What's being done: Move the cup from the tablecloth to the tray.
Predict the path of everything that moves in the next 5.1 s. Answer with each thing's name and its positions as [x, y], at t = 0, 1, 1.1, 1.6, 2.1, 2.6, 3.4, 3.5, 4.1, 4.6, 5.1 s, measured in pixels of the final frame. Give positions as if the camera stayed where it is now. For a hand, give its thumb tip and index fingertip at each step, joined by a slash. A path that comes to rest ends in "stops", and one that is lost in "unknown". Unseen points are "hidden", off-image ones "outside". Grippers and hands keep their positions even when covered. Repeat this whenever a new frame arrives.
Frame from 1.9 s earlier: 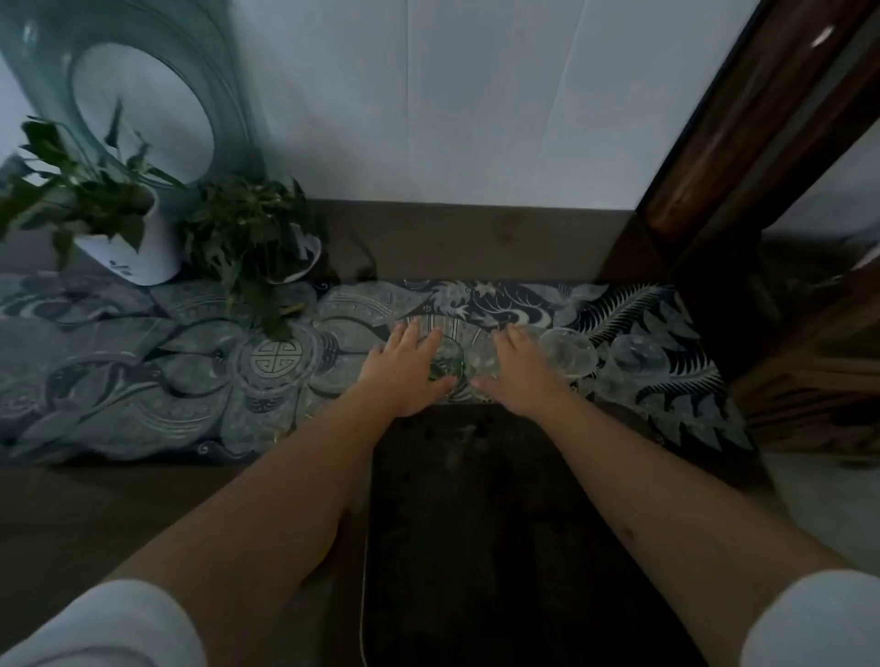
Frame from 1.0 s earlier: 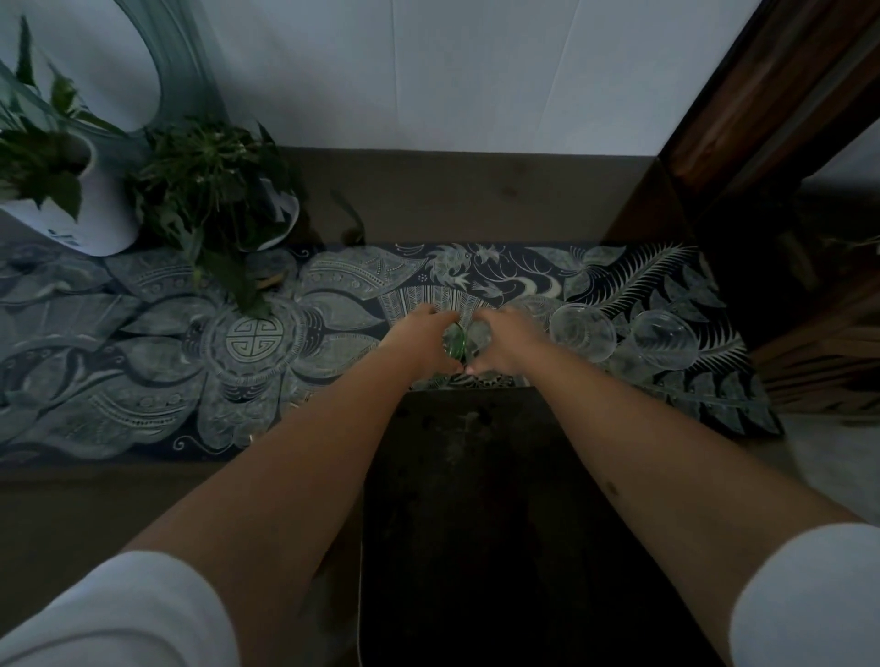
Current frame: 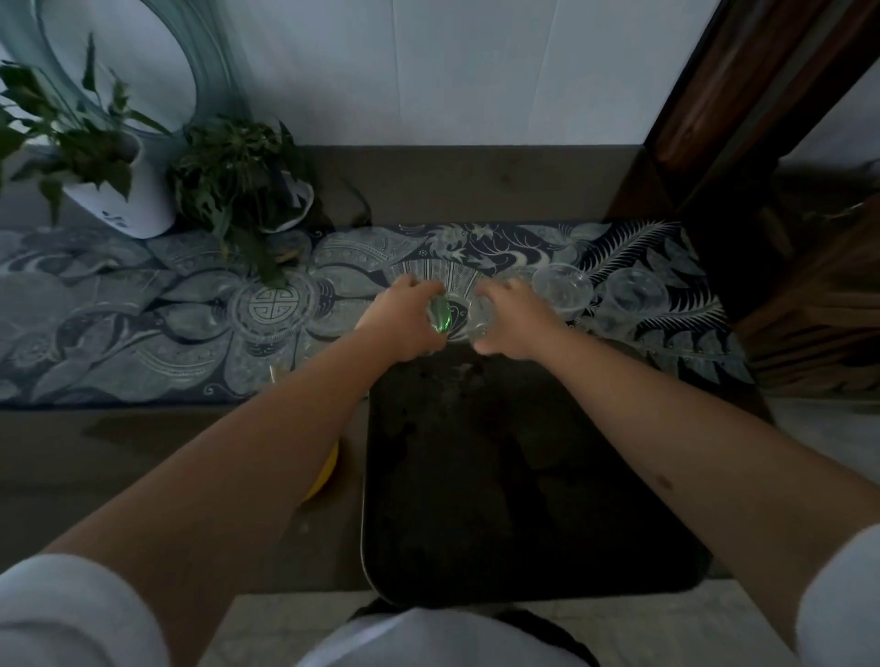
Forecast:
green glass cup: [439, 316] [531, 502] [532, 504] [536, 514] [537, 512] [512, 515] stops
clear swirled glass cup: [480, 315] [572, 500] [573, 502] [573, 508] [574, 503] [589, 507] stops
clear plastic cup: [560, 293] [560, 293] [560, 293] [560, 293] [560, 293] [560, 293] [560, 293] [560, 293] [577, 290] [560, 287] [514, 363]
clear plastic cup: [631, 297] [631, 297] [631, 297] [631, 297] [631, 297] [631, 297] [631, 297] [631, 297] [619, 289] [603, 286] [556, 369]
left hand: [442, 342]/[442, 286] [549, 541]/[537, 464] [550, 544]/[537, 467] [548, 555]/[546, 477] [548, 553]/[537, 466] [564, 499]/[528, 409] [598, 324]/[578, 263] [595, 317]/[576, 255] [592, 310]/[578, 258] [570, 307]/[561, 252] [534, 370]/[533, 317]
right hand: [477, 347]/[473, 287] [574, 542]/[566, 455] [576, 546]/[567, 460] [571, 558]/[565, 459] [569, 554]/[569, 458] [577, 549]/[605, 436] [620, 333]/[658, 280] [616, 318]/[652, 268] [613, 312]/[631, 258] [603, 307]/[611, 252] [555, 393]/[554, 338]

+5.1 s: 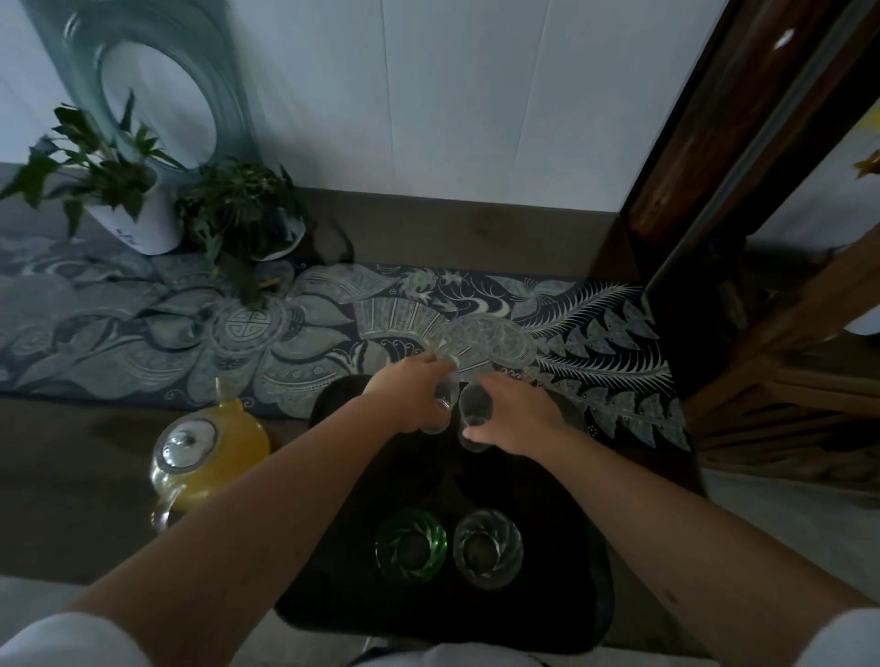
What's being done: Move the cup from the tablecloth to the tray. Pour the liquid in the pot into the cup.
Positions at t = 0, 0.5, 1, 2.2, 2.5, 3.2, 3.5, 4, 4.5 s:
clear plastic cup: [439, 400] [435, 430] stops
clear plastic cup: [476, 410] [466, 430] [472, 432] [492, 436] stops
glass teapot with metal lid: [210, 455] [210, 455] [210, 455] [210, 455] [210, 455] [219, 457] [227, 463] [235, 467] [230, 469]
left hand: [448, 408]/[457, 358] [438, 455]/[445, 398] [443, 458]/[444, 396] [337, 477]/[312, 419] [239, 474]/[217, 422] [180, 476]/[191, 420] [194, 487]/[194, 428] [198, 495]/[193, 444] [194, 486]/[189, 448]
right hand: [463, 431]/[476, 381] [450, 461]/[466, 393] [457, 464]/[481, 393] [336, 480]/[351, 401] [238, 504]/[258, 433] [162, 505]/[142, 520] [196, 508]/[175, 528] [218, 483]/[207, 507] [220, 486]/[206, 511]

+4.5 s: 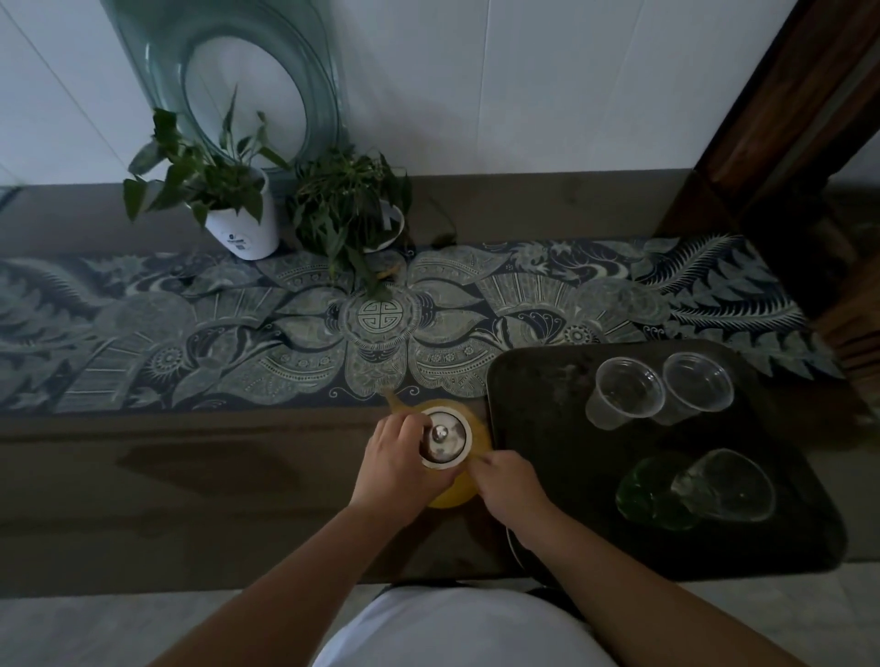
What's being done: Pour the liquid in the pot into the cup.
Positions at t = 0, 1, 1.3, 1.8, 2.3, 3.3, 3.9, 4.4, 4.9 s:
glass teapot with metal lid: [445, 451] [626, 410] [736, 394] [799, 382] [806, 384] [808, 393] [816, 390] [835, 397] [850, 402]
left hand: [460, 464]/[427, 431] [659, 455]/[614, 358] [788, 465]/[727, 337] [856, 445]/[779, 334] [865, 439]/[771, 339] [859, 438]/[753, 345] [867, 433]/[758, 342] outside/[768, 350] outside/[781, 357]
right hand: [470, 463]/[474, 487] [662, 423]/[691, 448] [777, 403]/[823, 431] [840, 383]/outside [845, 382]/outside [849, 373]/outside [857, 366]/outside outside outside

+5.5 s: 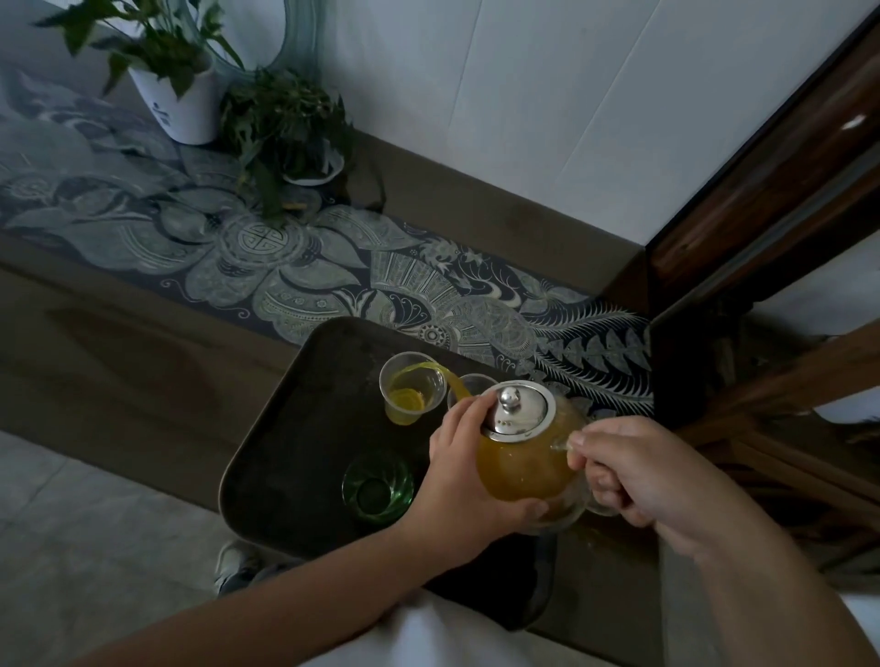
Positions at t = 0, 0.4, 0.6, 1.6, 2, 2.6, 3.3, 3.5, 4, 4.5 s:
right hand: [568, 438]/[568, 468] [576, 440]/[576, 469] [572, 437]/[575, 468] [575, 438]/[581, 467] stops

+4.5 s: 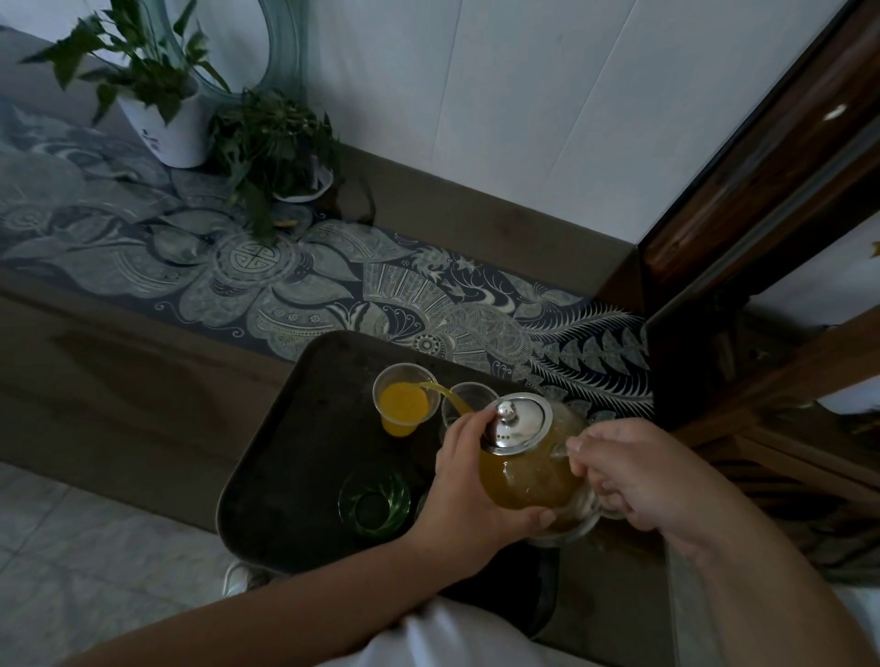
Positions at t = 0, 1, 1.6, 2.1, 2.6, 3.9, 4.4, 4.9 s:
glass teapot with metal lid: [532, 466] [529, 468] [518, 468] [498, 458] [555, 454] [566, 495] [570, 507] [573, 511]
left hand: [556, 519]/[505, 406] [554, 523]/[507, 409] [539, 527]/[496, 406] [506, 521]/[484, 397] [557, 521]/[535, 381] [583, 552]/[544, 435] [587, 564]/[546, 444] [581, 564]/[550, 448]
right hand: [564, 441]/[573, 472] [562, 445]/[571, 476] [555, 451]/[560, 488] [539, 459]/[544, 496] [607, 456]/[609, 498] [602, 483]/[608, 513] [603, 490]/[611, 520] [607, 500]/[613, 526]

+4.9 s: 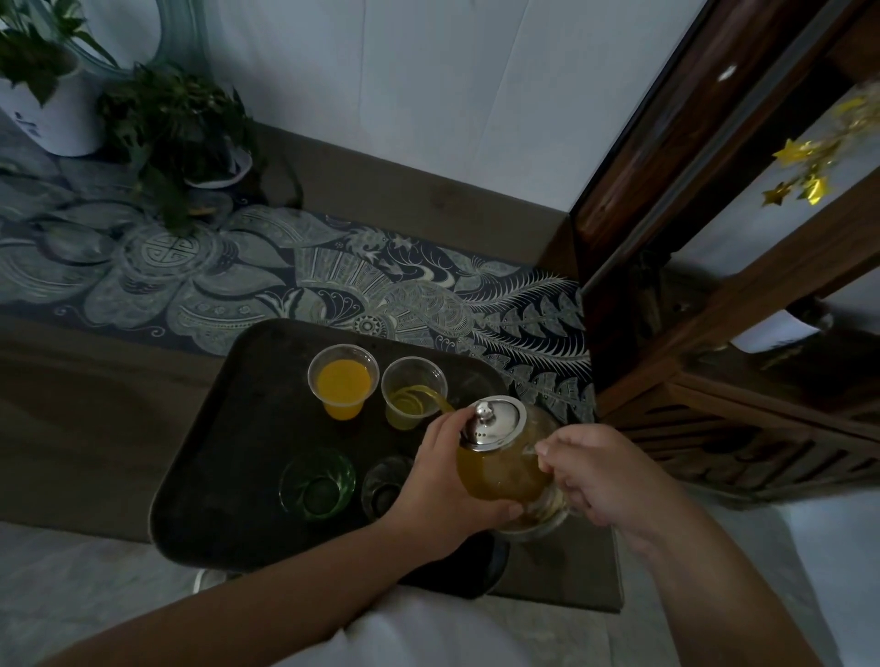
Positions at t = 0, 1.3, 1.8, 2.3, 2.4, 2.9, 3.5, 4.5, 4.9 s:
right hand: [535, 448]/[540, 471] [535, 452]/[541, 463] [531, 453]/[542, 462] [531, 450]/[543, 460] [532, 449]/[544, 460] [525, 449]/[538, 462] [523, 450]/[533, 463] [521, 447]/[527, 460] [521, 448]/[525, 456]

